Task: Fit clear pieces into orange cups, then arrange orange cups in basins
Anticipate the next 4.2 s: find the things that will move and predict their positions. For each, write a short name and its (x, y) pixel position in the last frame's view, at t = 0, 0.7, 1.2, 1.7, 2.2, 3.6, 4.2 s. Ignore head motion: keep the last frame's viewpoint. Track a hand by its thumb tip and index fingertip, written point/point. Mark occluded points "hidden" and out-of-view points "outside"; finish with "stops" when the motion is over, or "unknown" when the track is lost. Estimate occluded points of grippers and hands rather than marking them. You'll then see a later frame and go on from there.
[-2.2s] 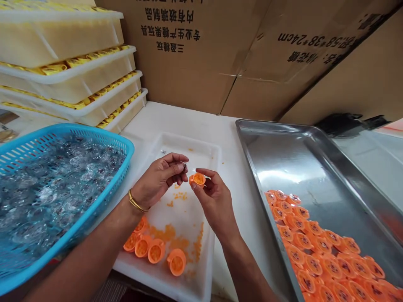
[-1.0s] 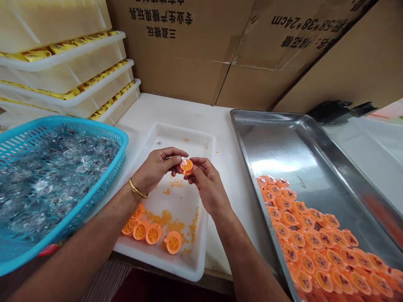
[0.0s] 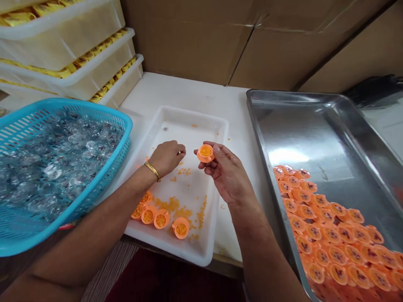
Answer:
orange plastic cup: (205, 154) (208, 149) (197, 159) (197, 157) (209, 152) (201, 160) (200, 158)
clear plastic lid: (188, 151) (180, 156) (179, 156) (178, 155) (177, 155) hidden (190, 160)
left hand: (183, 152)/(185, 154) (191, 177)/(195, 179) (194, 156)/(195, 156) (191, 139)/(197, 141) (175, 156)/(178, 153) (184, 165)/(202, 152) (189, 158)/(192, 151)
right hand: (214, 144)/(207, 143) (218, 142)/(210, 143) (205, 146)/(197, 152) (207, 146)/(197, 151) (212, 147)/(207, 145) (216, 142)/(198, 155) (210, 147)/(196, 153)

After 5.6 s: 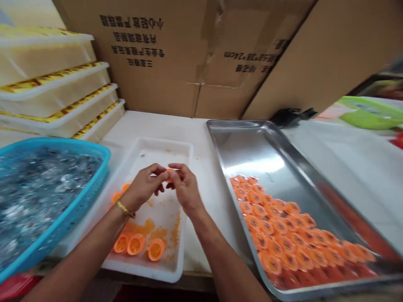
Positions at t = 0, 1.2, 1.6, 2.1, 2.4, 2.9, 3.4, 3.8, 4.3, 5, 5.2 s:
orange plastic cup: (170, 174) (229, 172) stops
orange plastic cup: (156, 249) (156, 249) (156, 249) (159, 213) (158, 187) (169, 179) (172, 180) (165, 183) stops
clear plastic lid: (170, 173) hidden (229, 172) stops
clear plastic lid: (142, 155) hidden hidden (138, 182) hidden hidden hidden (153, 186) (152, 185) (164, 182) (165, 182)
left hand: (170, 173)/(166, 174) (133, 157)/(139, 153) (145, 162)/(151, 159) (143, 172)/(146, 172) (141, 190)/(153, 177) (147, 187)/(158, 179) (145, 189)/(156, 177) (156, 182)/(159, 173) (153, 185)/(153, 178) (167, 183)/(167, 179) (167, 180)/(166, 174)

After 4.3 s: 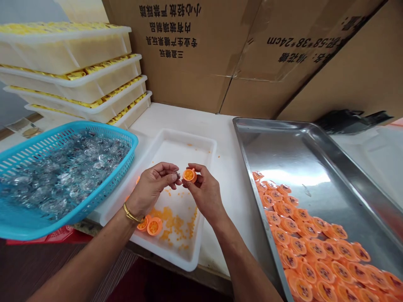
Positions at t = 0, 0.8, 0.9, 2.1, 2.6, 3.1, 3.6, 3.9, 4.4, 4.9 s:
orange plastic cup: (190, 175) (192, 175) (191, 175) (190, 176) (282, 171) hidden hidden hidden hidden hidden
orange plastic cup: (147, 176) (147, 176) (147, 176) (147, 176) (147, 176) (147, 176) (147, 176) (149, 175) (160, 181) (178, 192)
clear plastic lid: (178, 175) (190, 174) (190, 174) (193, 174) (284, 170) hidden hidden hidden hidden hidden
handful of clear plastic lids: hidden hidden hidden hidden hidden hidden hidden hidden (20, 155) (164, 170)
left hand: (179, 175)/(178, 168) (192, 176)/(192, 172) (192, 173)/(190, 166) (197, 179)/(190, 171) (183, 183)/(181, 181) (118, 164)/(127, 160) (104, 174)/(110, 161) (108, 182)/(116, 167) (99, 157)/(105, 154) (174, 164)/(175, 166)
right hand: (184, 180)/(188, 166) (185, 177)/(188, 168) (186, 175)/(188, 169) (196, 176)/(192, 173) (288, 166)/(284, 164) (268, 164)/(266, 161) (156, 190)/(153, 177) (153, 181)/(145, 166) (165, 181)/(160, 174) (183, 188)/(180, 184)

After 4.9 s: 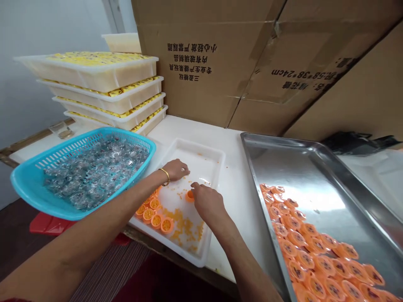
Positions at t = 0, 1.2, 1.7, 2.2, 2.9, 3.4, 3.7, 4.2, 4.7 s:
orange plastic cup: (190, 195) (199, 181) (207, 173) (202, 175) (202, 175) (203, 176) (203, 177) (205, 175) (207, 175)
handful of clear plastic lids: (185, 171) (176, 187) stops
clear plastic lid: hidden hidden (185, 167) (191, 176) (192, 177) (194, 175) (196, 174) (203, 173) (206, 174)
left hand: (186, 170)/(187, 172) (187, 175)/(187, 173) (190, 166)/(188, 170) (192, 169)/(192, 172) (196, 178)/(194, 174) (196, 174)/(196, 172) (197, 174)/(198, 171) (210, 171)/(207, 168) (211, 172)/(209, 171)
right hand: (195, 192)/(192, 188) (207, 184)/(204, 185) (212, 178)/(213, 180) (207, 179)/(209, 182) (209, 179)/(209, 179) (208, 178)/(209, 177) (208, 178)/(209, 177) (210, 177)/(211, 178) (208, 175)/(211, 174)

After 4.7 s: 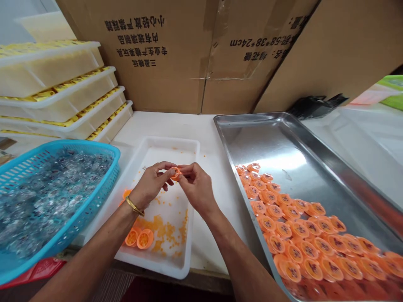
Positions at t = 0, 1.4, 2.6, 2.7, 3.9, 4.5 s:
orange plastic cup: (175, 174) hidden (234, 160) stops
orange plastic cup: (145, 239) (145, 239) (156, 190) (157, 189) (173, 184) (174, 186)
clear plastic lid: (175, 173) hidden (234, 159) stops
left hand: (176, 170)/(177, 169) (127, 194)/(133, 191) (144, 181)/(146, 182) (145, 180)/(147, 182) (155, 186)/(158, 179) (151, 197)/(171, 180)
right hand: (174, 174)/(178, 172) (210, 156)/(207, 154) (162, 191)/(162, 191) (163, 190)/(163, 191) (178, 182)/(176, 182) (177, 182)/(177, 183)

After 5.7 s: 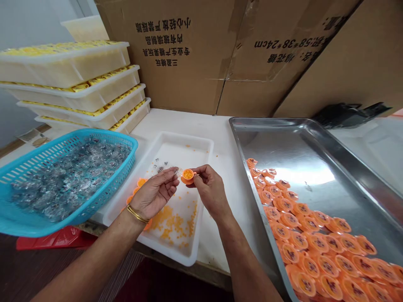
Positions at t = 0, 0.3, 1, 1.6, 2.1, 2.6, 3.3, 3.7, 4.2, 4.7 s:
orange plastic cup: (188, 176) (188, 175) (187, 175) (189, 176) (304, 164) (316, 207) hidden hidden hidden hidden
orange plastic cup: (147, 225) (147, 225) (147, 225) (147, 225) (147, 225) (147, 225) (147, 225) (147, 225) (161, 209) (166, 199)
clear plastic lid: (177, 174) (181, 174) (187, 174) (189, 175) (305, 163) (316, 205) hidden hidden hidden hidden
left hand: (173, 173)/(175, 168) (180, 173)/(180, 169) (190, 172)/(180, 176) (194, 177)/(189, 177) unknown
right hand: (193, 174)/(192, 174) (194, 175)/(192, 173) (192, 177)/(191, 175) (191, 175)/(195, 166) (300, 165)/(299, 161) (324, 200)/(317, 200) (164, 205)/(162, 196) (151, 222)/(148, 215) (160, 212)/(166, 208) (172, 195)/(171, 191)

